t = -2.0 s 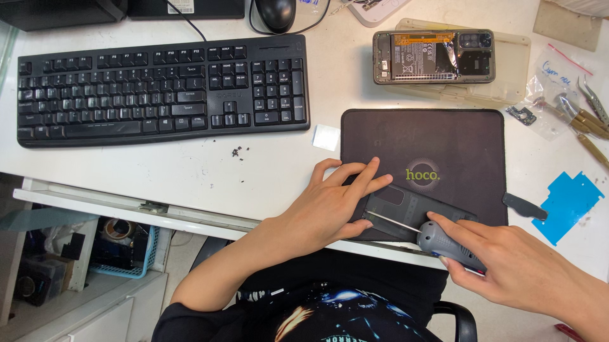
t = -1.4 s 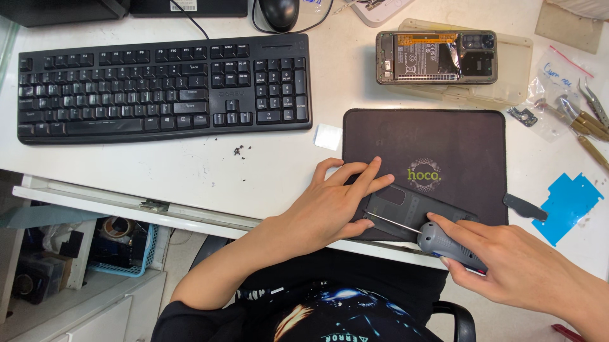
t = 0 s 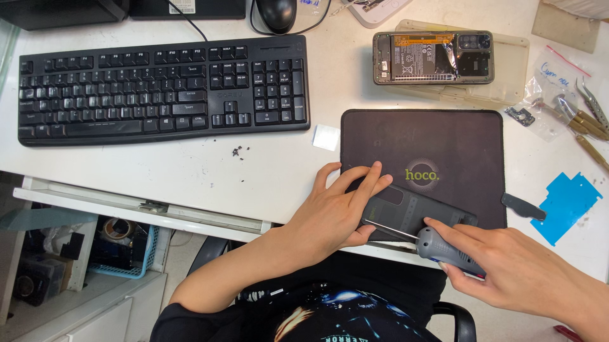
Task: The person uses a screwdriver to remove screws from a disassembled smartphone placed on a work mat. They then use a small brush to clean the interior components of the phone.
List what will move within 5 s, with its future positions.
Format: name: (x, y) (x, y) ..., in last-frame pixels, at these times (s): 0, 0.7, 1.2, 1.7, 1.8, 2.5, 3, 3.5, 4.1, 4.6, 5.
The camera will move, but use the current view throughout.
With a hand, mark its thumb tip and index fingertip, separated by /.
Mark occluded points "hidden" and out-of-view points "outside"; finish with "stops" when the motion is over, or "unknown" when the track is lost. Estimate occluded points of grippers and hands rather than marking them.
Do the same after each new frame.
gray electric screwdriver tool: (446, 252) (452, 250) (452, 271) (513, 272) (505, 269) (516, 259) (483, 256) (459, 230) (464, 246) (565, 217) (563, 218)
black phone back cover: (416, 216) (415, 215) (419, 211) (419, 211) (419, 211) (419, 211) (419, 211) (422, 201) (418, 206) (267, 119) (253, 92)
left hand: (370, 232)/(379, 168) (377, 232)/(391, 180) (377, 244)/(375, 238) (251, 160)/(247, 159) (258, 152)/(251, 144) (372, 235)/(380, 212) (361, 242)/(366, 203) (302, 221)/(270, 163) (398, 202)/(405, 206) (226, 79)/(235, 85) (312, 60)/outside
right hand: (444, 270)/(425, 220) (447, 270)/(431, 217) (450, 293)/(432, 235) (505, 283)/(503, 240) (495, 283)/(497, 241) (502, 267)/(515, 230) (450, 260)/(497, 226) (434, 239)/(471, 201) (427, 251)/(478, 209) (536, 211)/(578, 204) (543, 218)/(567, 198)

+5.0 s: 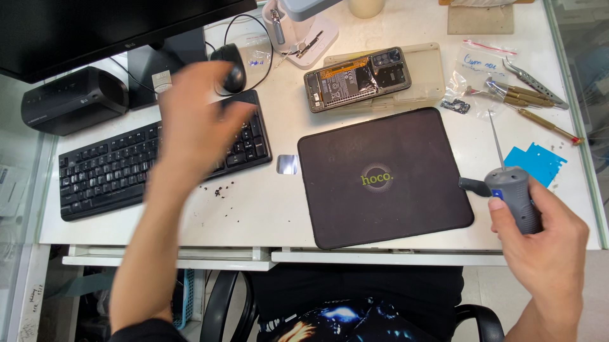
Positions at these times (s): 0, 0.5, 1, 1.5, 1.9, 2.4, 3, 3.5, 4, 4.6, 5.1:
gray electric screwdriver tool: (513, 196) (506, 207) (481, 246) (456, 249) (458, 242) (451, 243) (450, 247) stops
black phone back cover: (212, 146) (184, 123) stops
opened smartphone with exposed battery: (358, 80) (357, 104) (355, 202) (387, 205) (389, 208) stops
left hand: (249, 112)/(222, 68) (342, 144)/(340, 72) (350, 235)/(337, 173) (393, 248)/(374, 205) (390, 248)/(377, 209) stops
right hand: (493, 199)/(513, 176) (489, 210)/(507, 186) (468, 253)/(485, 210) (452, 272)/(461, 218) (454, 259)/(466, 210) (451, 261)/(465, 216) (448, 266)/(463, 220) (445, 263)/(459, 214) (448, 268)/(462, 224) (449, 264)/(465, 218) (447, 269)/(462, 225)

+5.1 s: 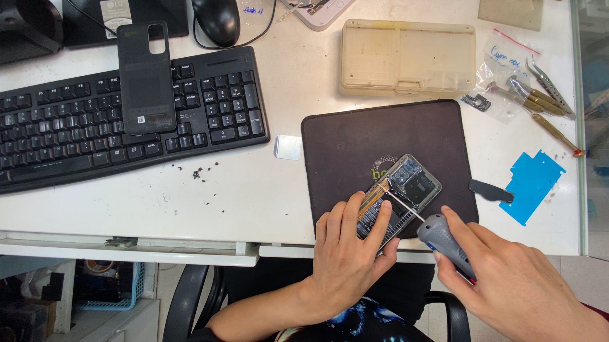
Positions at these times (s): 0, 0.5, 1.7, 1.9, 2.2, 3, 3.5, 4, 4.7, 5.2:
gray electric screwdriver tool: (445, 244) (447, 241) (444, 246) (445, 246) (444, 243) (443, 243) (442, 242) (461, 248) (423, 283) (448, 248)
opened smartphone with exposed battery: (393, 204) (393, 203) (392, 203) (393, 203) (393, 202) (392, 201) (392, 202) (393, 196) (382, 196) (382, 196)
left hand: (393, 244)/(386, 206) (393, 244)/(385, 206) (394, 244)/(386, 206) (395, 244)/(386, 206) (395, 244)/(387, 206) (396, 243)/(385, 206) (395, 244)/(384, 206) (399, 247)/(377, 198) (198, 171)/(220, 165) (208, 177)/(196, 164)
right hand: (444, 264)/(456, 219) (449, 259)/(459, 214) (442, 265)/(448, 215) (444, 264)/(451, 219) (443, 262)/(449, 216) (442, 262)/(449, 218) (439, 259)/(447, 212) (443, 259)/(447, 213) (433, 289)/(397, 254) (442, 260)/(435, 222)

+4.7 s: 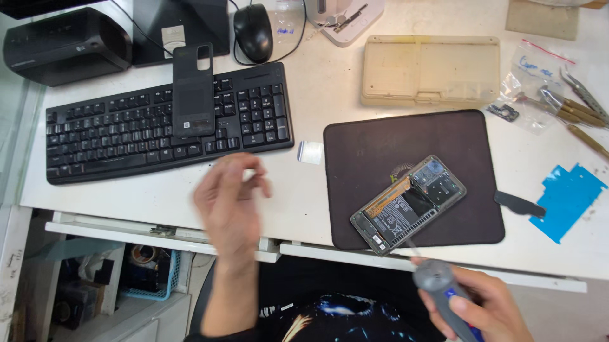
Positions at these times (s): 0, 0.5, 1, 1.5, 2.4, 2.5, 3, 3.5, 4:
gray electric screwdriver tool: (445, 295) (478, 265) (506, 255) (518, 237) (460, 250) (434, 242) (429, 228) stops
opened smartphone with exposed battery: (408, 205) (408, 205) (408, 205) (408, 204) (402, 184) (404, 185) (412, 189) stops
left hand: (238, 164)/(256, 160) (246, 172)/(237, 160) (279, 180)/(276, 169) (406, 241)/(407, 176) (373, 224)/(342, 163) (369, 224)/(344, 173) (362, 223)/(342, 196) stops
right hand: (454, 302)/(421, 264) (471, 276)/(466, 236) (493, 266)/(495, 224) (502, 242)/(514, 208) (448, 267)/(456, 216) (428, 262)/(435, 209) (420, 245)/(422, 193) (422, 249)/(424, 200) (420, 246)/(425, 199)

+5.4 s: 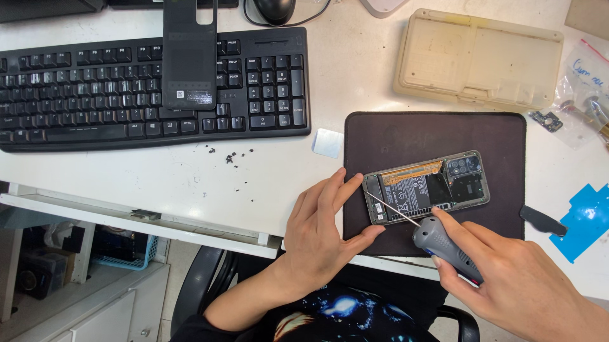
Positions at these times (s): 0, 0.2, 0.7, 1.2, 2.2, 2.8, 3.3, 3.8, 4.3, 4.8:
gray electric screwdriver tool: (444, 247) (440, 244) (461, 238) (474, 208) (469, 210) (466, 213) (468, 215) (466, 209) (465, 216) (466, 218)
left hand: (380, 233)/(342, 174) (379, 232)/(341, 173) (377, 224)/(352, 161) (374, 213)/(366, 149) (375, 213)/(371, 153) stops
right hand: (437, 269)/(438, 212) (432, 267)/(433, 211) (449, 255)/(452, 195) (473, 231)/(458, 172) (465, 233)/(456, 177) (468, 237)/(460, 187) (469, 239)/(463, 189) (465, 232)/(457, 178) (470, 239)/(459, 185) (470, 240)/(460, 191)

